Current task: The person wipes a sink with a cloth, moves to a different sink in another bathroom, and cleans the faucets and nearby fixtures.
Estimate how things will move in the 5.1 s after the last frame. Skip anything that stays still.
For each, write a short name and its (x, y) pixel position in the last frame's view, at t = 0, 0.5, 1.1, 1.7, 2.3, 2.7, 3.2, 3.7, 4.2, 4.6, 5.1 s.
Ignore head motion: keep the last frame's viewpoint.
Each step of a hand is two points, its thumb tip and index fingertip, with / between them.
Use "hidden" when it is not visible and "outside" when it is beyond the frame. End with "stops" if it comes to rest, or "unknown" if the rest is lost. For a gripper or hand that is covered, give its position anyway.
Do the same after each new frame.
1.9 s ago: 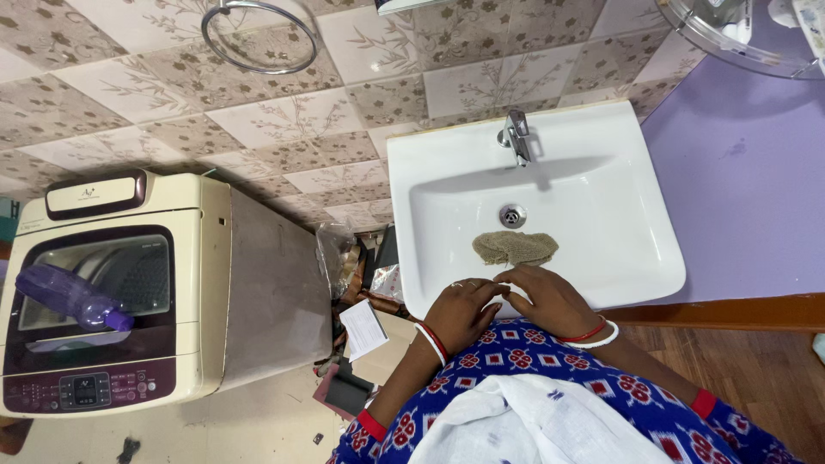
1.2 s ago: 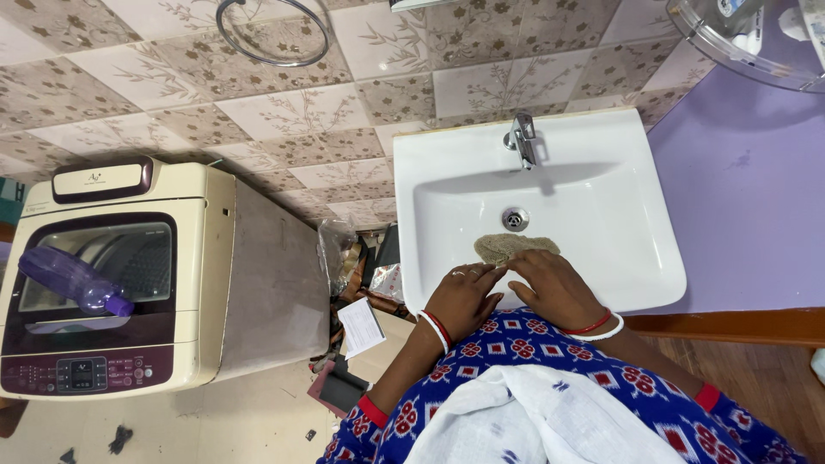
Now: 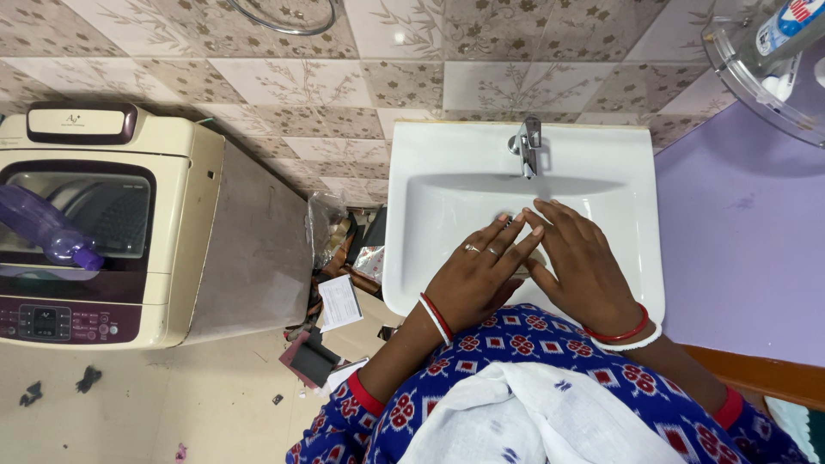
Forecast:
beige burlap cleaning cloth: (489, 252) (483, 245) (559, 168) (551, 183) (547, 183) (538, 179) (542, 199) (554, 186) (574, 139) (615, 143) (644, 206)
left hand: (523, 282)/(537, 230) (538, 289)/(553, 249) (527, 185)/(538, 156) (519, 153)/(527, 132) (515, 154)/(524, 132) (522, 157)/(527, 128) (517, 171)/(530, 126) (501, 168)/(532, 130) (508, 169)/(530, 131) (510, 170)/(530, 130) (508, 177)/(534, 136)
right hand: (529, 260)/(531, 214) (501, 269)/(501, 257) (575, 185)/(574, 156) (547, 186)/(557, 156) (549, 185)/(552, 158) (548, 203)/(540, 172) (553, 191)/(555, 168) (565, 178)/(566, 157) (534, 176)/(537, 161) (566, 167)/(577, 136) (622, 226)/(652, 191)

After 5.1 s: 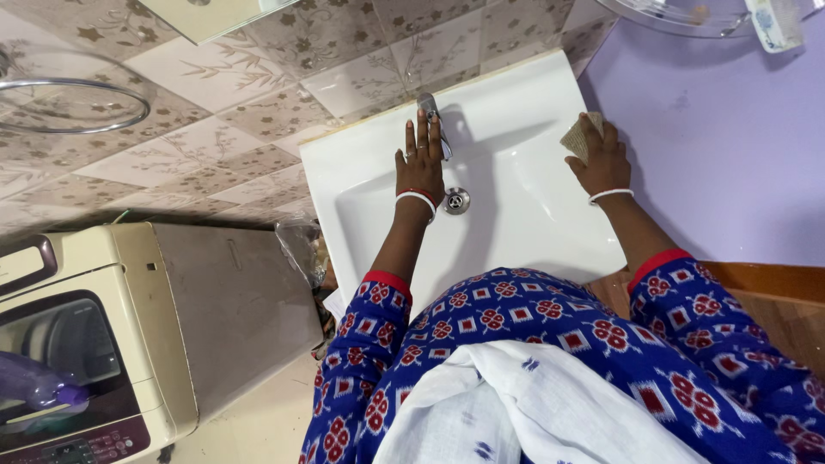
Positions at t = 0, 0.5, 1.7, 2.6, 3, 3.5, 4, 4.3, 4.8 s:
beige burlap cleaning cloth: (583, 137) (612, 225) (456, 218) (413, 201) (378, 188) (355, 150) (325, 196) (359, 254) (494, 266)
left hand: (426, 167)/(432, 117) (426, 170)/(431, 117) (434, 174)/(431, 121) (418, 289)/(419, 262) (401, 301)/(404, 278) (395, 310)/(401, 288) (389, 321)/(405, 301) (365, 306)/(378, 293) (405, 301)/(416, 286)
right hand: (567, 164)/(585, 118) (617, 248)/(610, 212) (473, 242)/(453, 221) (418, 222)/(413, 205) (391, 196)/(394, 180) (347, 193)/(334, 157) (333, 227)/(313, 214) (370, 282)/(354, 257) (463, 277)/(462, 270)

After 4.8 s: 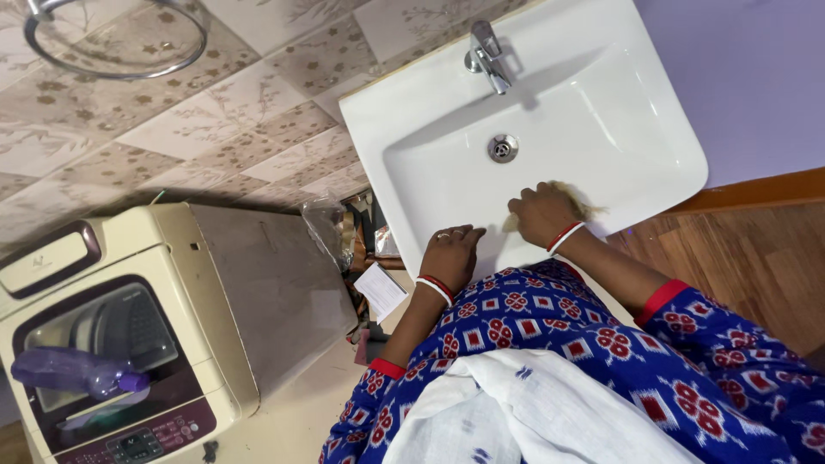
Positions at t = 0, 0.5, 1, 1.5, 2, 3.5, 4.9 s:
beige burlap cleaning cloth: (557, 204) (581, 166) (480, 160) (526, 195) (525, 46) (682, 188) (588, 190)
left hand: (470, 247)/(480, 230) (498, 258)/(506, 243) (500, 258)/(507, 244) (516, 233)/(523, 215) (483, 47)/(486, 21) (500, 82)/(507, 51) (558, 270)/(556, 246)
right hand: (524, 220)/(521, 214) (563, 200)/(550, 190) (484, 209)/(460, 186) (521, 208)/(519, 192) (511, 75)/(509, 38) (654, 206)/(687, 190) (582, 224)/(594, 183)

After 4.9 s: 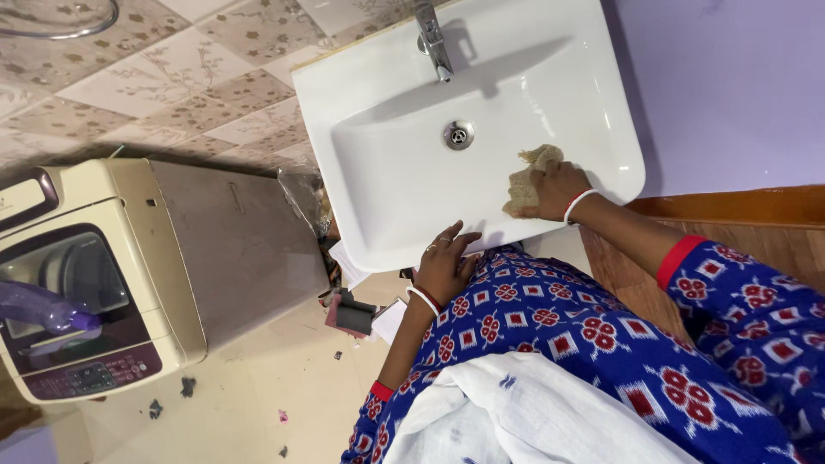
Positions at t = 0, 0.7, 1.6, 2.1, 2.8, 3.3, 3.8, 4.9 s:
beige burlap cleaning cloth: (531, 182) (541, 164) (379, 221) (431, 253) (602, 182) (492, 257) (459, 236) outside
left hand: (475, 259)/(476, 235) (486, 263)/(484, 240) (401, 323)/(405, 305) (412, 316)/(419, 302) (446, 339)/(453, 318) (488, 400)/(488, 382) (479, 445)/(474, 429) outside
right hand: (519, 216)/(540, 175) (553, 184)/(555, 154) (377, 255)/(376, 230) (441, 280)/(428, 266) (602, 204)/(607, 185) (492, 251)/(506, 228) (457, 254)/(451, 234) outside

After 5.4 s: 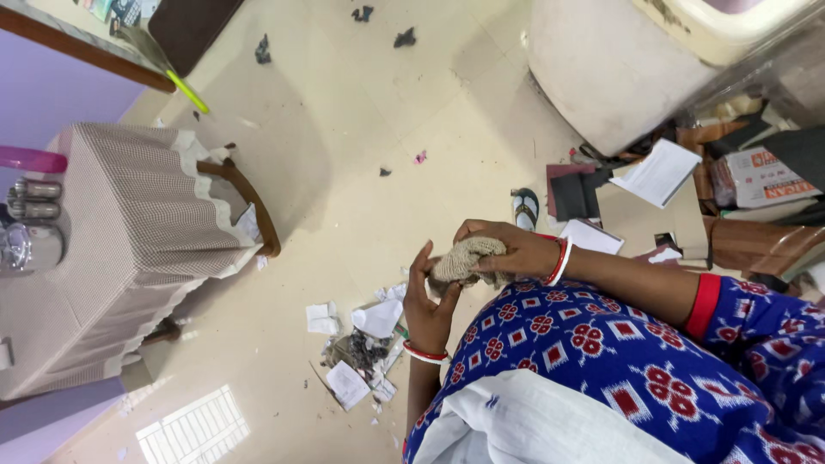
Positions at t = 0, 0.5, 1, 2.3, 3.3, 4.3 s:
beige burlap cleaning cloth: (467, 262) (410, 99) outside outside outside outside
left hand: (459, 284)/(433, 250) (407, 114)/(391, 105) outside outside outside outside
right hand: (475, 262)/(463, 251) (412, 98)/(409, 89) outside outside outside outside

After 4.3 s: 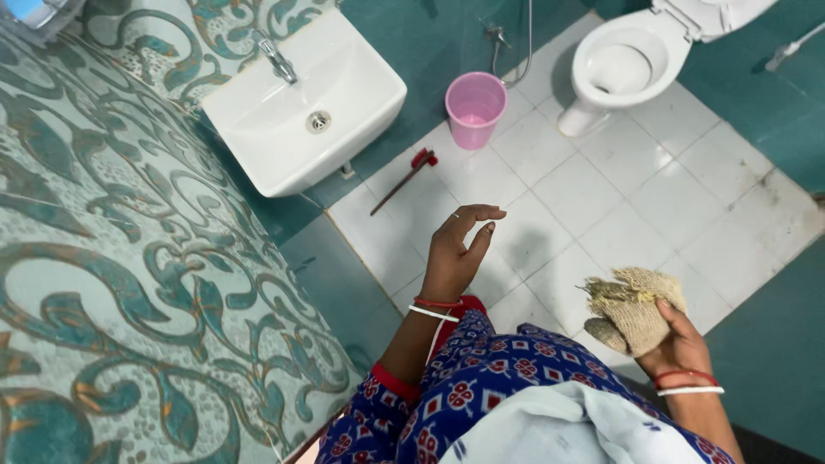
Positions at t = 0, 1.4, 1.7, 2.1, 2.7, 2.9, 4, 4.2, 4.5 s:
beige burlap cleaning cloth: (632, 308) (483, 28) (467, 31) (448, 36) (406, 49) (380, 25) (333, 53) (282, 18) (294, 57)
left hand: (491, 226)/(500, 214) (367, 61)/(361, 50) (326, 54)/(321, 46) (240, 27)/(233, 13) outside outside (280, 58)/(268, 43) (294, 71)/(280, 52) (304, 89)/(274, 50)
right hand: (658, 301)/(645, 285) (483, 4)/(468, 15) (469, 6)/(456, 17) (450, 10)/(440, 18) (407, 24)/(401, 33) (378, 1)/(370, 8) (340, 43)/(325, 37) (295, 25)/(275, 6) (297, 51)/(287, 42)

